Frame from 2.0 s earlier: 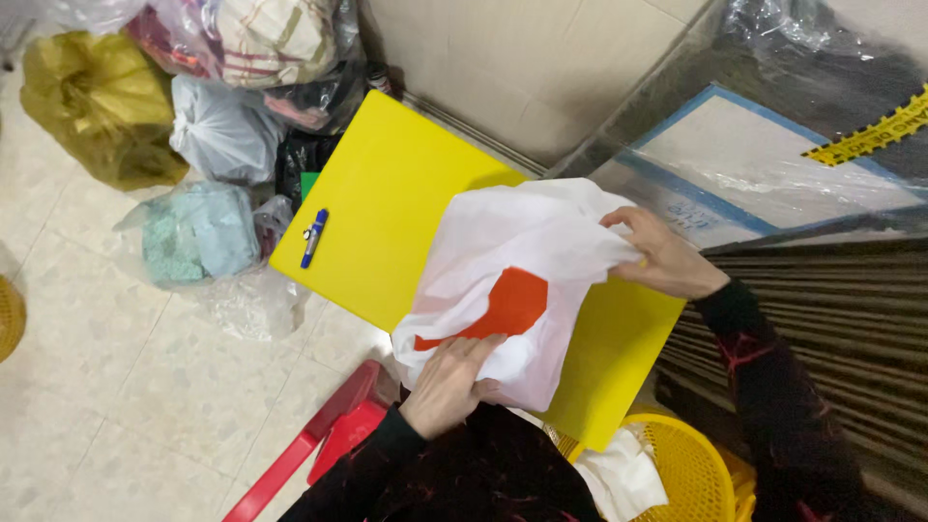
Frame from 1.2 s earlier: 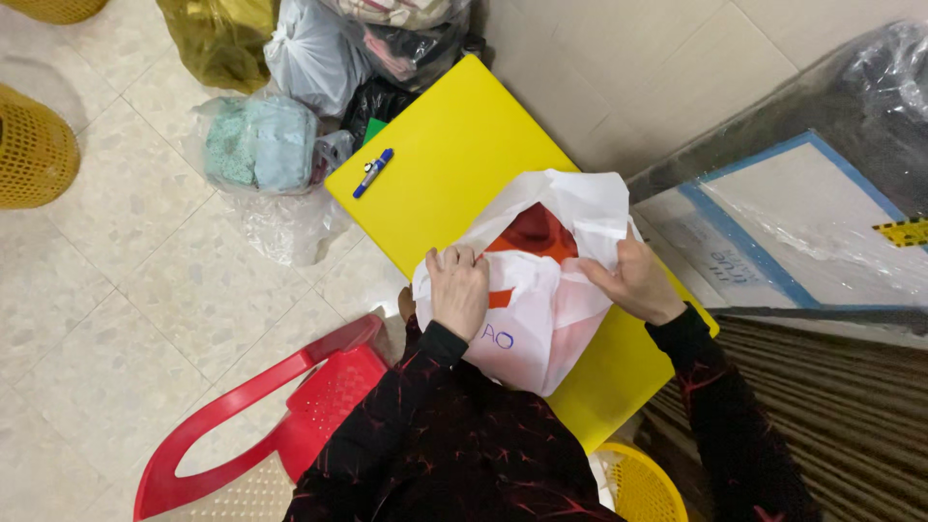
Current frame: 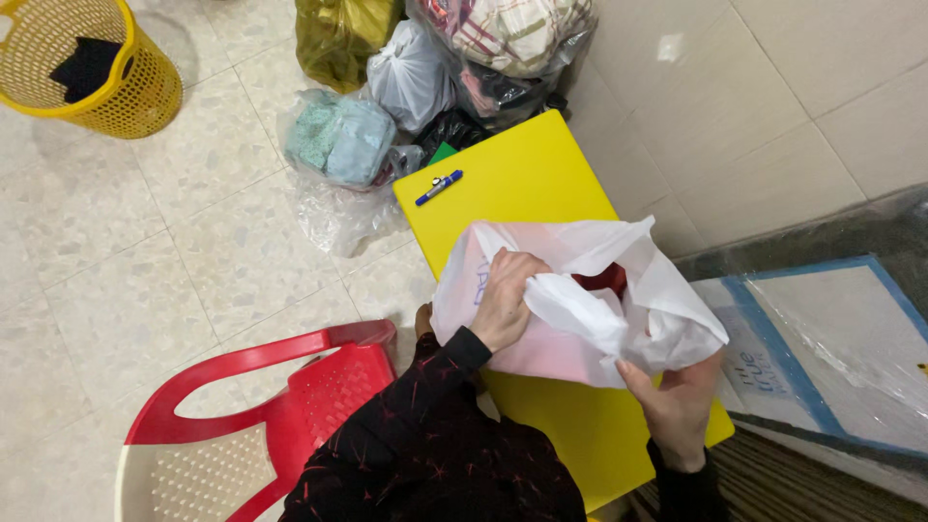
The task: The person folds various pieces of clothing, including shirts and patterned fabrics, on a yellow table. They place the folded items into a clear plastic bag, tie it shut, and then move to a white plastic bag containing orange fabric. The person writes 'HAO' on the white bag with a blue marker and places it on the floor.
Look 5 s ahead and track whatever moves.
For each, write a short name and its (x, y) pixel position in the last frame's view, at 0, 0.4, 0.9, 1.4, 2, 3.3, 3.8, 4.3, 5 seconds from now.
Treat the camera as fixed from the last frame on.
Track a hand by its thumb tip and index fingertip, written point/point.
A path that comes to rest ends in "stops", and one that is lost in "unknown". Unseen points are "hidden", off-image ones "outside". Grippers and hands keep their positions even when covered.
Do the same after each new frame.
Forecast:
white plastic bag with orange fabric: (573, 302) (524, 251) (493, 242) (464, 225) (163, 142) outside outside outside outside
left hand: (534, 288)/(545, 278) (486, 279)/(478, 227) (490, 282)/(491, 215) (421, 244)/(424, 233) (138, 204)/(108, 185) outside outside outside outside
right hand: (623, 362)/(675, 313) (578, 337)/(678, 305) (581, 279)/(611, 255) (557, 253)/(582, 228) (354, 177)/(354, 144) outside outside outside outside

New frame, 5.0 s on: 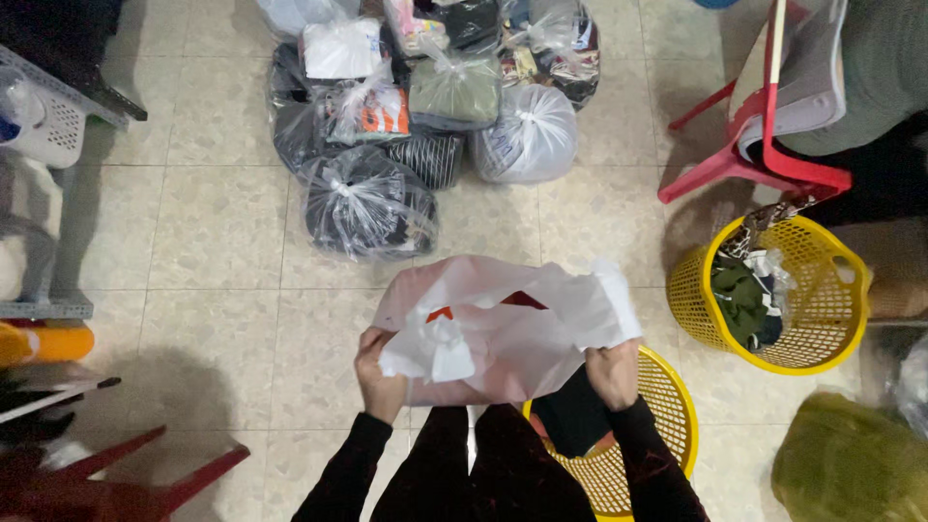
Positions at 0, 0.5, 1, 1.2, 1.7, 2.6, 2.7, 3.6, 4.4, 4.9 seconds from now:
white plastic bag with orange fabric: (493, 331) (486, 225) (462, 173) (462, 173) (462, 173) hidden hidden hidden hidden hidden
yellow basket with folded black clothes: (616, 435) (616, 435) (616, 435) (616, 435) (616, 435) (616, 435) (616, 435) outside outside outside
left hand: (406, 351)/(402, 339) (432, 245)/(430, 238) (400, 218)/(400, 231) (406, 244)/(403, 255) (389, 319)/(387, 316) (593, 442)/(589, 430) (655, 506)/(659, 495) outside outside outside
right hand: (592, 342)/(587, 318) (554, 239)/(558, 240) (465, 246)/(467, 242) (438, 292)/(442, 282) (467, 424)/(473, 424) outside outside outside outside outside

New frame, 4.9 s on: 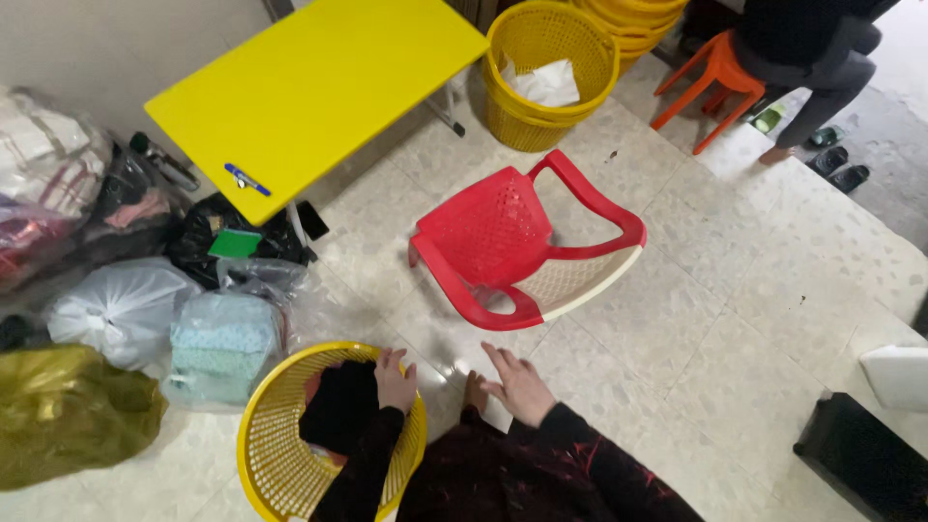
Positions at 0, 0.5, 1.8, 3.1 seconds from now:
yellow basket with folded black clothes: (331, 435) (331, 435) (331, 435) (397, 439)
left hand: (416, 364)/(405, 347) (410, 263)/(400, 249) (360, 204)/(336, 201) (414, 343)/(408, 355)
right hand: (485, 392)/(487, 346) (480, 254)/(485, 215) (359, 106)/(335, 82) (407, 210)/(374, 198)

